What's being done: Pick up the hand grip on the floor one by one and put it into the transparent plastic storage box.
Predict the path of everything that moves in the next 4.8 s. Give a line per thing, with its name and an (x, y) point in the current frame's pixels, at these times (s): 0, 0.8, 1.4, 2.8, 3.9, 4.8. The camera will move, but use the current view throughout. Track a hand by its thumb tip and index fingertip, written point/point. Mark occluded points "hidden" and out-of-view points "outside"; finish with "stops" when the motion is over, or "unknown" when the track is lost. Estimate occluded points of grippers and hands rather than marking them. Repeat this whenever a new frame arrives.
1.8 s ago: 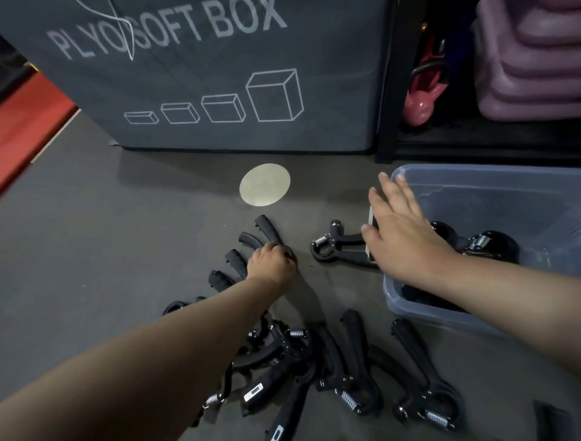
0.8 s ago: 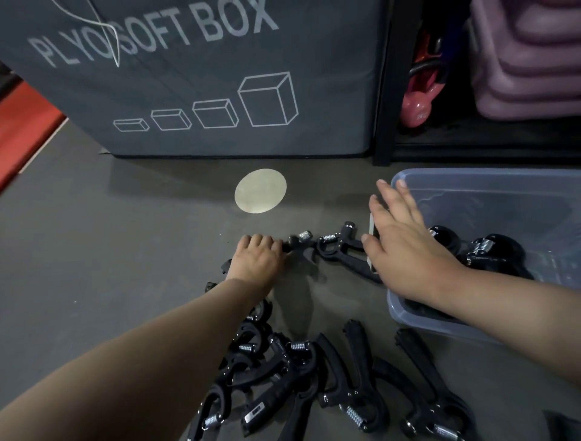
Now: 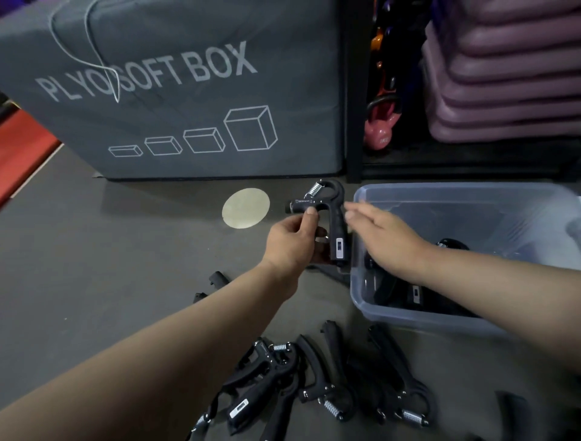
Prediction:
black hand grip: (327, 214) (414, 257) (399, 261) (408, 257) stops
black hand grip: (325, 264) (325, 264) (325, 264) (325, 264) (324, 257) (313, 256)
left hand: (313, 209)/(323, 224) (356, 255)/(364, 213) (355, 254)/(363, 214) (359, 253)/(363, 215) (310, 264)/(312, 248) (307, 259)/(297, 256)
right hand: (346, 210)/(342, 197) (438, 259)/(448, 272) (414, 269)/(425, 273) (437, 244)/(429, 244) (334, 244)/(336, 207) (335, 243)/(338, 209)

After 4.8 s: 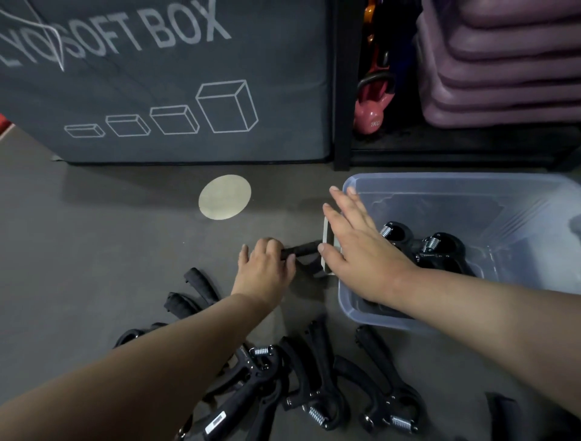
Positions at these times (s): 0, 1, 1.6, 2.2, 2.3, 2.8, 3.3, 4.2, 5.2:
black hand grip: (298, 253) (366, 216) (457, 258) (446, 261) (444, 260) (439, 257) (448, 244) stops
black hand grip: (182, 308) (182, 308) (182, 308) (182, 308) (182, 308) (182, 308) (182, 308) (177, 343) (294, 210)
left hand: (291, 255)/(280, 252) (365, 144)/(345, 186) (348, 249)/(357, 200) (352, 249)/(357, 201) (352, 249)/(357, 201) (354, 252)/(361, 198) (310, 271)/(301, 240) (206, 344)/(200, 306) (293, 200)/(306, 209)
right hand: (321, 241)/(325, 201) (390, 230)/(385, 201) (502, 280)/(515, 289) (482, 284)/(494, 294) (478, 283)/(488, 297) (438, 243)/(459, 223) (321, 229)/(325, 194) (321, 236)/(323, 199) (324, 204)/(318, 191)

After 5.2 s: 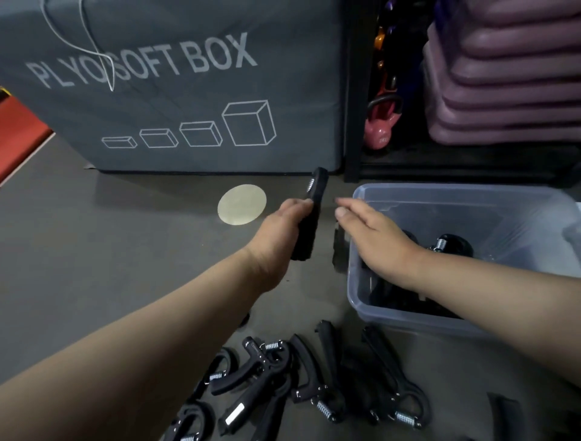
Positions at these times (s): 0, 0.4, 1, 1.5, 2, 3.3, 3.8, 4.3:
black hand grip: (310, 212) (397, 198) (410, 252) (395, 259) (395, 258) (402, 252) stops
black hand grip: (224, 294) (224, 294) (224, 294) (224, 294) (224, 294) (224, 294) (225, 298) (240, 268)
left hand: (308, 203)/(319, 213) (365, 245)/(391, 211) (360, 249)/(372, 209) (358, 248)/(357, 209) (358, 248)/(356, 210) (267, 282)/(256, 269) (226, 329)/(225, 297) (243, 282)/(234, 267)
right hand: (336, 208)/(330, 197) (385, 217)/(386, 212) (435, 258)/(437, 259) (412, 265)/(425, 263) (411, 269)/(425, 261) (332, 233)/(338, 203) stops

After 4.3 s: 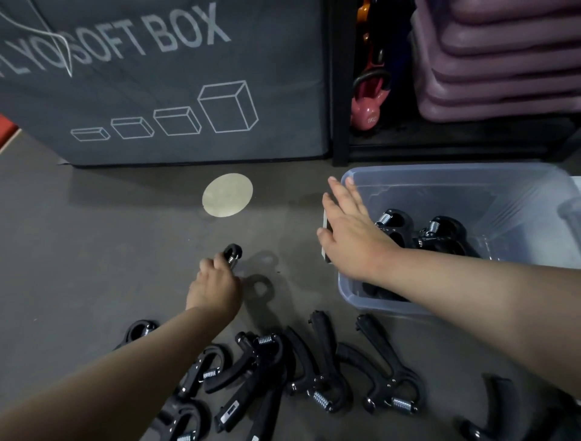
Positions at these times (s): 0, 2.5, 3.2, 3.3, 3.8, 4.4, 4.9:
black hand grip: (227, 264) (449, 248) (445, 246) (444, 247) (449, 234) stops
black hand grip: (249, 367) (249, 367) (249, 367) (249, 367) (249, 367) (249, 367) (262, 361)
left hand: (232, 277)/(222, 262) (360, 237)/(362, 199) (358, 238)/(363, 199) (359, 238)/(363, 200) (356, 249)/(367, 212) (310, 312)/(297, 285) (268, 393)/(250, 346)
right hand: (322, 224)/(327, 190) (480, 265)/(479, 275) (432, 262)/(445, 220) (429, 259)/(445, 220) (420, 257)/(419, 227) (317, 262)/(320, 217) (316, 253)/(321, 212)

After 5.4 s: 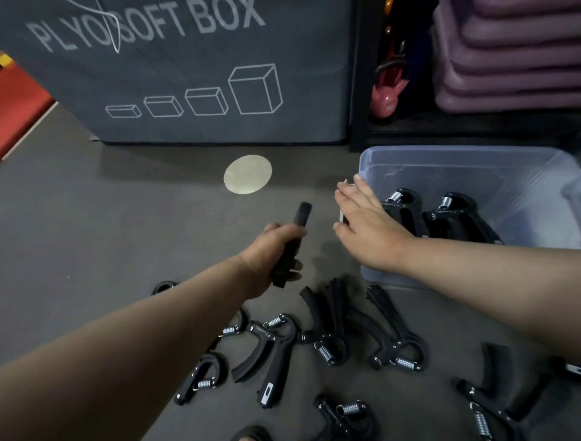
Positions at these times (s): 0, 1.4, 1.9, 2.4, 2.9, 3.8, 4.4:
black hand grip: (291, 246) (407, 208) (401, 212) (408, 211) stops
black hand grip: (231, 325) (231, 325) (231, 325) (231, 325) (231, 325) (215, 311) (254, 295)
left hand: (306, 231)/(299, 238) (364, 217)/(382, 184) (360, 216)/(372, 179) (364, 210)/(366, 179) (301, 231)/(294, 213) (209, 311)/(191, 311) (275, 317)/(252, 291)
right hand: (338, 220)/(338, 187) (416, 199)/(425, 206) (415, 223)/(425, 215) (370, 193)/(370, 165) (344, 209)/(346, 170) stops

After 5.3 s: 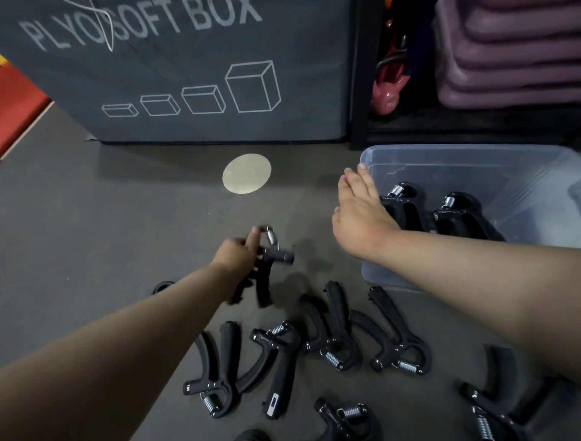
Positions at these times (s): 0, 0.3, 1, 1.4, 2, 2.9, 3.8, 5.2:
black hand grip: (261, 264) (312, 213) (403, 168) (468, 174) (471, 211) (475, 219) (472, 220) (461, 210)
left hand: (258, 227)/(257, 257) (305, 195)/(328, 207) (383, 159)/(397, 170) (384, 192)/(406, 172) (401, 213)/(406, 192) (400, 213)/(406, 192) (395, 210)/(403, 192) (318, 310)/(330, 280)
right hand: (342, 207)/(347, 173) (339, 198)/(328, 183) (408, 170)/(389, 177) (446, 150)/(440, 163) (478, 210)/(473, 194) (484, 222)/(483, 219) (478, 209)/(482, 208) (343, 204)/(351, 170)

